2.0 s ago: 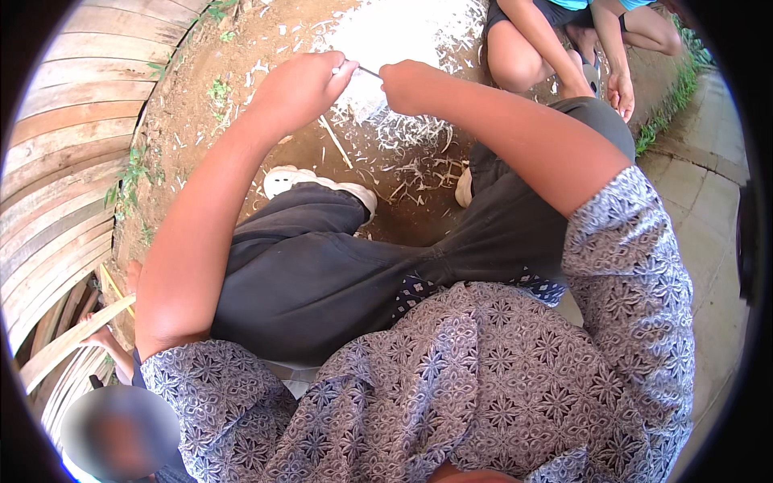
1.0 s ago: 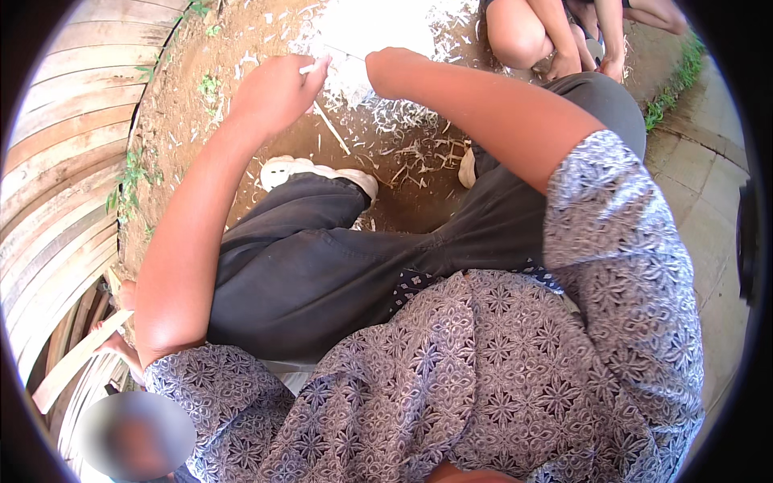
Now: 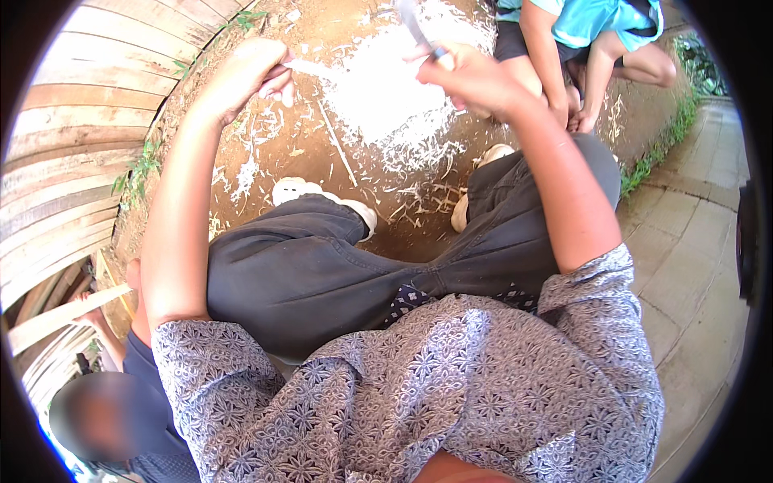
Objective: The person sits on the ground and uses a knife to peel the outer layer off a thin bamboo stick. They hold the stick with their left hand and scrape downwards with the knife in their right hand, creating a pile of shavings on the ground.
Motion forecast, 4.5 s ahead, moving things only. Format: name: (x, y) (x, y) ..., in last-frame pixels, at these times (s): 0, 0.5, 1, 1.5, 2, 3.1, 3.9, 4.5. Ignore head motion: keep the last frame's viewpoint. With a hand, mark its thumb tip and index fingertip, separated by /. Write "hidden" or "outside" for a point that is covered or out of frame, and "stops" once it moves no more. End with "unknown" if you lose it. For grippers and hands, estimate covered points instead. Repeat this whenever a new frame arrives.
curved knife with wooden handle: (425, 41) (378, 61) (342, 78) (388, 82) (336, 90) (435, 30) (388, 88) (387, 93)
thin pale bamboo stick: (320, 71) (314, 61) (320, 109) (282, 104) (331, 106) (373, 50) (370, 90) (376, 88)
left hand: (289, 48)/(267, 79) outside/(283, 22) (239, 2)/(268, 14) (192, 27)/(219, 30) outside/(284, 3) (340, 54)/(346, 47) (348, 88)/(329, 92) (354, 83)/(334, 90)
right hand: (415, 71)/(414, 66) (366, 111)/(370, 111) (324, 140)/(330, 138) (362, 170)/(359, 164) (336, 152)/(357, 151) (421, 56)/(415, 48) (396, 104)/(389, 90) (393, 104)/(393, 99)

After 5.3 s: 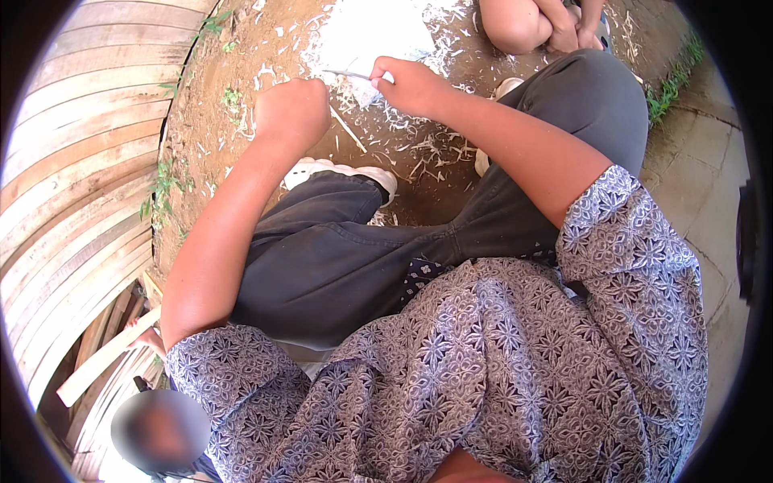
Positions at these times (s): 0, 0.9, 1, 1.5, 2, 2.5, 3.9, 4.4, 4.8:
curved knife with wooden handle: (360, 76) (372, 49) (370, 58) (359, 60) (356, 66) (385, 52) (361, 46) (362, 50) (349, 49)
thin pale bamboo stick: (348, 80) (352, 70) (348, 67) (350, 72) (344, 72) (348, 62) (332, 53) (354, 49) (324, 41)
left hand: (312, 104)/(309, 106) (336, 83)/(316, 95) (331, 79)/(311, 92) (338, 85)/(320, 99) (327, 76)/(311, 95) (327, 70)/(316, 76) (315, 66)/(303, 65) (339, 66)/(329, 64) (321, 56)/(310, 55)
right hand: (377, 82)/(377, 82) (385, 57)/(383, 57) (382, 63)/(384, 63) (373, 68)/(374, 66) (366, 72)/(371, 70) (389, 58)/(394, 57) (373, 54)/(374, 54) (378, 54)/(374, 52) (362, 59)/(362, 55)

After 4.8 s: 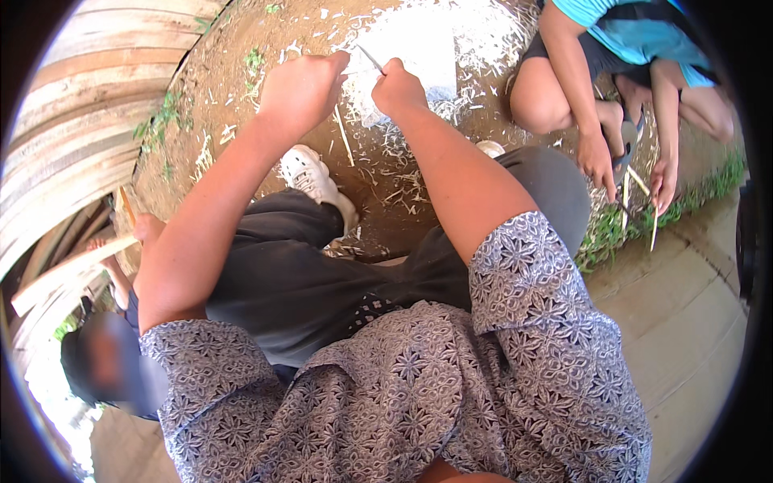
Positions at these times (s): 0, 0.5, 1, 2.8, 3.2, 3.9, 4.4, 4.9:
curved knife with wooden handle: (377, 66) (388, 73) (411, 97) (404, 76) (412, 72) (411, 73) (403, 69) (409, 74)
thin pale bamboo stick: (351, 63) (374, 98) (395, 108) (399, 109) (394, 104) (401, 107) (390, 98) (392, 104)
left hand: (342, 77)/(333, 72) (364, 115)/(363, 112) (390, 127)/(381, 124) (408, 134)/(394, 141) (401, 125)/(390, 138) (396, 124)/(388, 136) (393, 117)/(385, 121) (390, 125)/(384, 129)
right hand: (385, 82)/(388, 76) (392, 81)/(396, 81) (420, 103)/(427, 102) (412, 80)/(423, 77) (414, 75)/(428, 75) (416, 79)/(427, 75) (410, 76)/(419, 72) (416, 80)/(422, 77)

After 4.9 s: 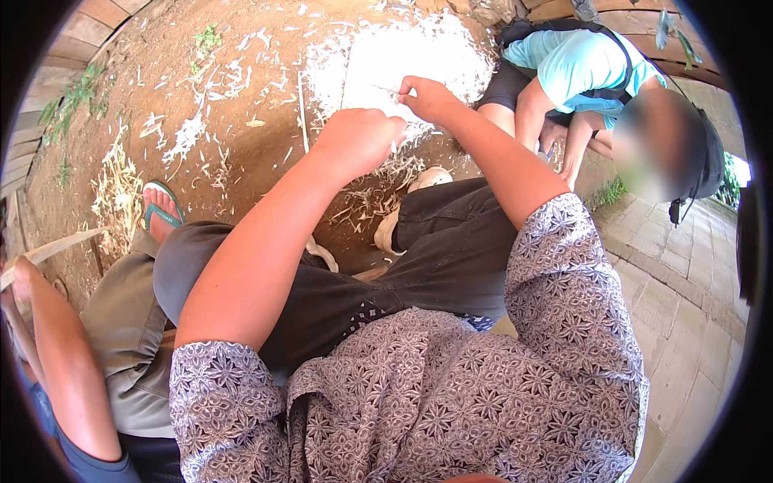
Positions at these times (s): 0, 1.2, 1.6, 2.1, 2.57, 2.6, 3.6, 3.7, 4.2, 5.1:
curved knife with wooden handle: (393, 92) (394, 97) (377, 121) (389, 114) (381, 107) (380, 109) (379, 103) (381, 94) (380, 104) (377, 66)
thin pale bamboo stick: (400, 117) (403, 113) (343, 81) (361, 61) (368, 55) (368, 56) (378, 69) (378, 67) (381, 66) (377, 46)
left hand: (394, 136)/(383, 140) (393, 124)/(391, 126) (340, 71)/(336, 71) (357, 46)/(347, 43) (361, 34)/(350, 30) (360, 34)/(350, 30) (373, 32)/(362, 27) (370, 31)/(358, 27) (377, 21)/(373, 7) (362, 25)/(353, 20)
right hand: (399, 98)/(403, 97) (398, 105)/(401, 107) (384, 102)/(386, 105) (382, 128)/(387, 113) (383, 123)/(382, 115) (383, 122)/(382, 115) (382, 124)/(382, 108) (382, 115)/(384, 96) (381, 131)/(384, 108) (378, 91)/(380, 71)

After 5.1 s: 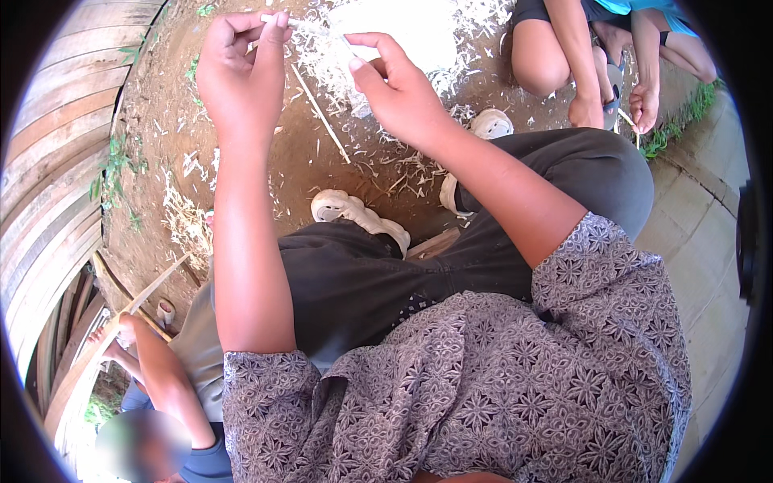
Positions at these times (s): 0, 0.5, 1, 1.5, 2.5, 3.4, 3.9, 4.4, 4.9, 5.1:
curved knife with wooden handle: (341, 42) (327, 37) (327, 36) (345, 43) (378, 48) (343, 41) (339, 36) (376, 47) (377, 53) (381, 50)
thin pale bamboo stick: (316, 29) (318, 32) (319, 33) (332, 38) (337, 36) (333, 34) (326, 30) (338, 36) (342, 38) (333, 38)
right hand: (354, 71)/(351, 43) (348, 70)/(344, 54) (345, 67)/(341, 52) (363, 74)/(360, 60) (381, 65)/(382, 53) (353, 64)/(351, 50) (349, 58)/(350, 48) (381, 60)/(380, 49) stops

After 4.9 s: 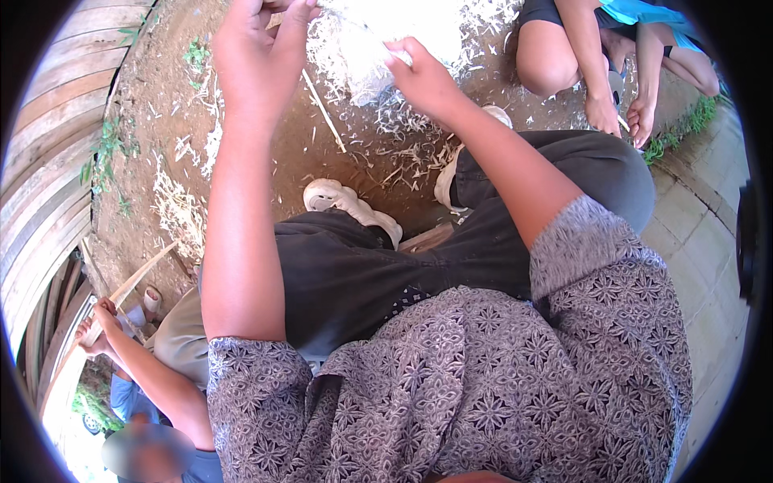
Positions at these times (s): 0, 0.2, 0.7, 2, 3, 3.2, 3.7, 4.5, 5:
curved knife with wooden handle: (382, 42) (386, 40) (351, 26) (377, 27) (381, 41) (345, 23) (390, 43) (395, 42) (362, 32)
thin pale bamboo stick: (350, 23) (341, 23) (335, 19) (338, 19) (335, 23) (327, 17) (341, 23) (342, 22) (336, 21)
left hand: (299, 1)/(288, 2) (285, 1)/(273, 4) (288, 3)/(277, 5) outside (280, 5)/(265, 11) (296, 4)/(281, 8) (288, 1)/(274, 8) (279, 4)/(265, 12) (281, 1)/(266, 11)
right hand: (389, 57)/(391, 44) (389, 51)/(389, 40) (366, 53)/(365, 38) (381, 43)/(381, 32) (384, 59)/(383, 46) (356, 47)/(355, 32) (394, 53)/(396, 42) (397, 55)/(399, 44) (377, 59)/(379, 47)

